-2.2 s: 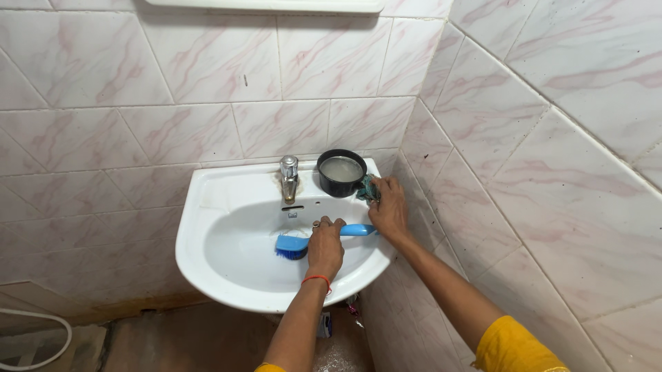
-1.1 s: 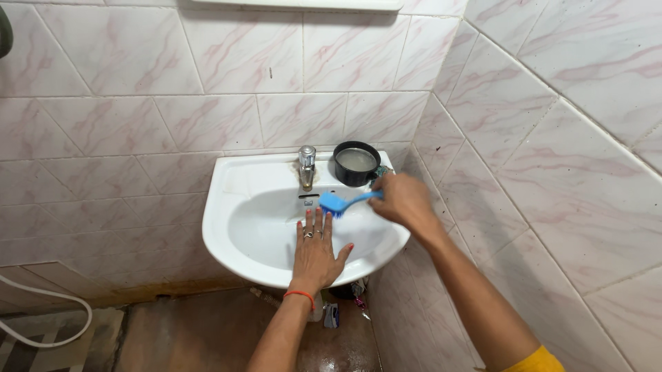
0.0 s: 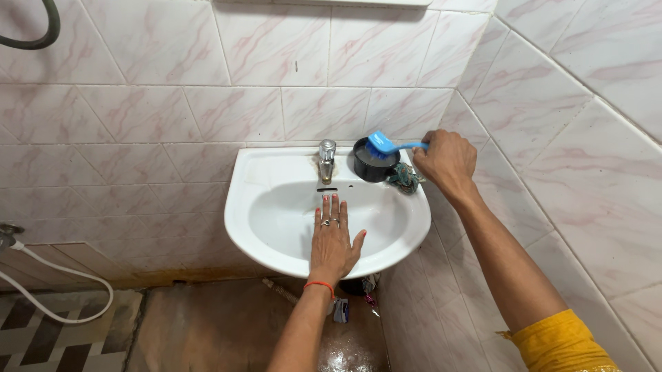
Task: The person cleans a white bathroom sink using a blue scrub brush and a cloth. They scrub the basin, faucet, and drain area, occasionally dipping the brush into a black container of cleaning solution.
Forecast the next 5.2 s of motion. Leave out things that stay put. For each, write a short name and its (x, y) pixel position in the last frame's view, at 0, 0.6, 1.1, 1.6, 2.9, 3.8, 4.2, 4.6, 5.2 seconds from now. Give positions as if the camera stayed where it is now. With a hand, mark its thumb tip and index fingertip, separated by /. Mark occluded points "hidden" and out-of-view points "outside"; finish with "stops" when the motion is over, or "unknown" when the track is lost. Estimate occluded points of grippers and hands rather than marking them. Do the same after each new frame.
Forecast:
blue scrub brush: (397, 147) (359, 148) (353, 152) (349, 151) (356, 142) (348, 151) (353, 147) (346, 141) (342, 147)
left hand: (363, 232)/(341, 201) (339, 213)/(321, 177) (336, 189)/(327, 171) (332, 193)/(321, 170) stops
right hand: (418, 151)/(426, 147) (382, 162)/(386, 150) (373, 165)/(376, 155) (369, 165)/(370, 161) (379, 152)/(383, 143) (370, 159)/(369, 152) (373, 153)/(375, 145) (365, 151)/(365, 144) (364, 157)/(365, 156)

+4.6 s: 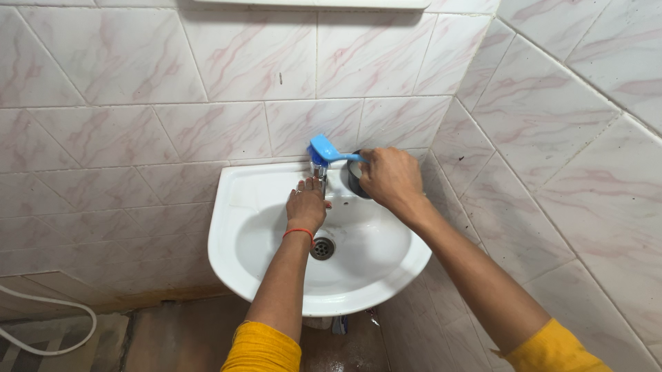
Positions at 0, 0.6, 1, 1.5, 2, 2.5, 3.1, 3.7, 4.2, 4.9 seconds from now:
blue scrub brush: (341, 156) (338, 163) (336, 159) (346, 155) (384, 174) (352, 153) (338, 153) (336, 165) (333, 175) (328, 179)
right hand: (363, 167)/(362, 158) (361, 174)/(363, 172) (359, 169)/(362, 169) (370, 161)/(369, 150) (406, 177)/(403, 170) (376, 162)/(377, 150) (360, 159)/(360, 154) (359, 173)/(362, 174) (358, 190)/(350, 174) (351, 201)/(341, 180)

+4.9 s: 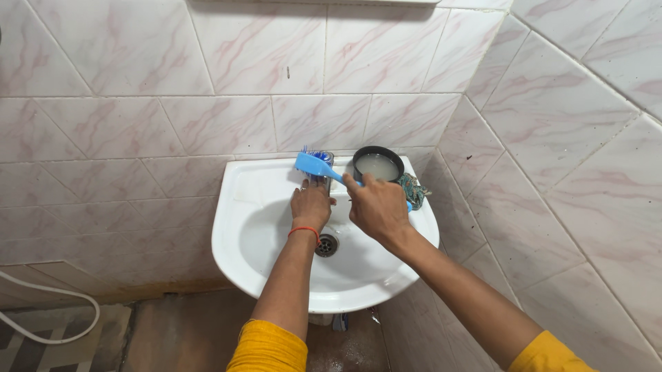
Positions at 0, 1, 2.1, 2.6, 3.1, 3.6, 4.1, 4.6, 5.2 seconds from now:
blue scrub brush: (333, 174) (357, 167) (358, 183) (354, 167) (355, 163) (334, 175) (401, 164) (397, 162) (338, 189)
left hand: (333, 200)/(320, 183) (333, 199)/(318, 173) (330, 201)/(319, 174) (330, 201)/(316, 172) (330, 200)/(319, 173) (332, 198)/(320, 181) (332, 201)/(318, 173) (328, 197)/(314, 178) (271, 233)/(257, 198)
right hand: (355, 195)/(345, 175) (381, 178)/(376, 181) (387, 198)/(380, 194) (377, 183)/(371, 177) (386, 182)/(381, 168) (357, 203)/(345, 177) (421, 175)/(421, 166) (415, 177)/(416, 166) (364, 195)/(360, 183)

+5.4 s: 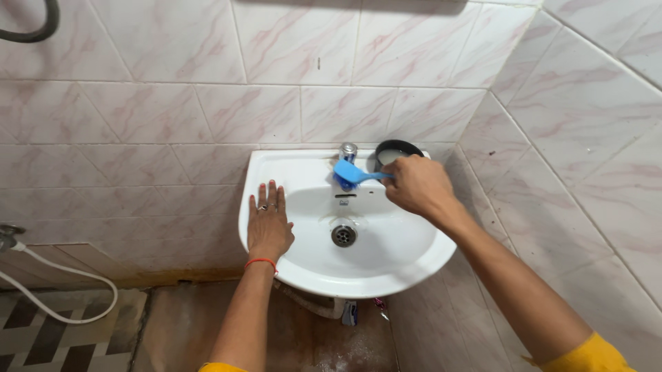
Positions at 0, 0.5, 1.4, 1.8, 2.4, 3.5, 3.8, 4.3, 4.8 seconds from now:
blue scrub brush: (367, 176) (343, 173) (316, 158) (323, 161) (299, 167) (339, 165) (320, 162) (332, 166) (324, 173)
left hand: (290, 225)/(279, 187) (290, 230)/(281, 187) (291, 231)/(268, 195) stops
right hand: (386, 181)/(384, 169) (371, 174)/(368, 164) (347, 162)/(340, 153) (353, 160)/(349, 157) (329, 166)/(321, 162) (366, 152)/(362, 152) (349, 160)/(344, 154) (342, 163)/(349, 165) (350, 168)/(346, 165)

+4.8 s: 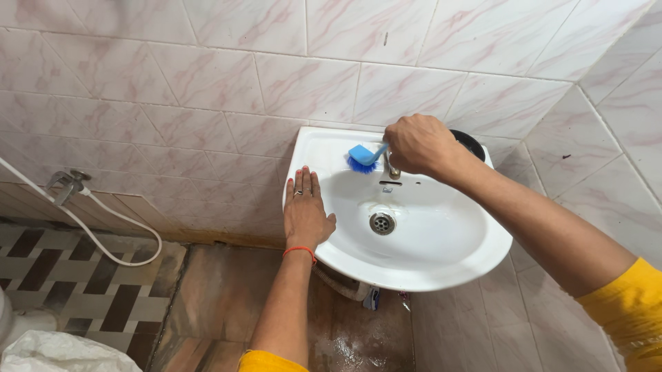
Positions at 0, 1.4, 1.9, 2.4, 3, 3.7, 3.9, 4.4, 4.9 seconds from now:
blue scrub brush: (375, 155) (341, 155) (332, 148) (339, 145) (343, 142) (379, 154) (372, 144) (375, 144) (361, 147)
right hand: (404, 153)/(400, 149) (369, 154)/(369, 154) (362, 151)/(361, 152) (366, 148)/(367, 151) (367, 147)/(369, 150) (406, 154)/(409, 153) (398, 149)/(403, 149) (399, 152)/(403, 151) (391, 145)/(391, 147)

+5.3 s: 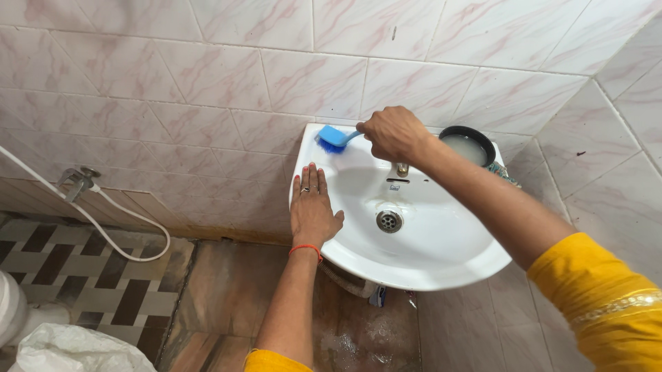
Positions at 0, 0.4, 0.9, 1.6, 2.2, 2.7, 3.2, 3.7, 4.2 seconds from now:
blue scrub brush: (346, 137) (336, 141) (335, 145) (331, 168) (329, 172) (332, 175) (343, 161) (331, 159) (329, 166)
left hand: (340, 213)/(317, 168) (341, 214)/(317, 170) (339, 201)/(317, 170) (339, 188)/(300, 161) stops
right hand: (374, 139)/(370, 136) (364, 145)/(363, 144) (358, 152)/(358, 152) (358, 160)/(354, 159) (359, 176)/(360, 174) (356, 187)/(363, 183) (368, 162)/(370, 157) (355, 158)/(359, 155) (349, 162)/(350, 158)

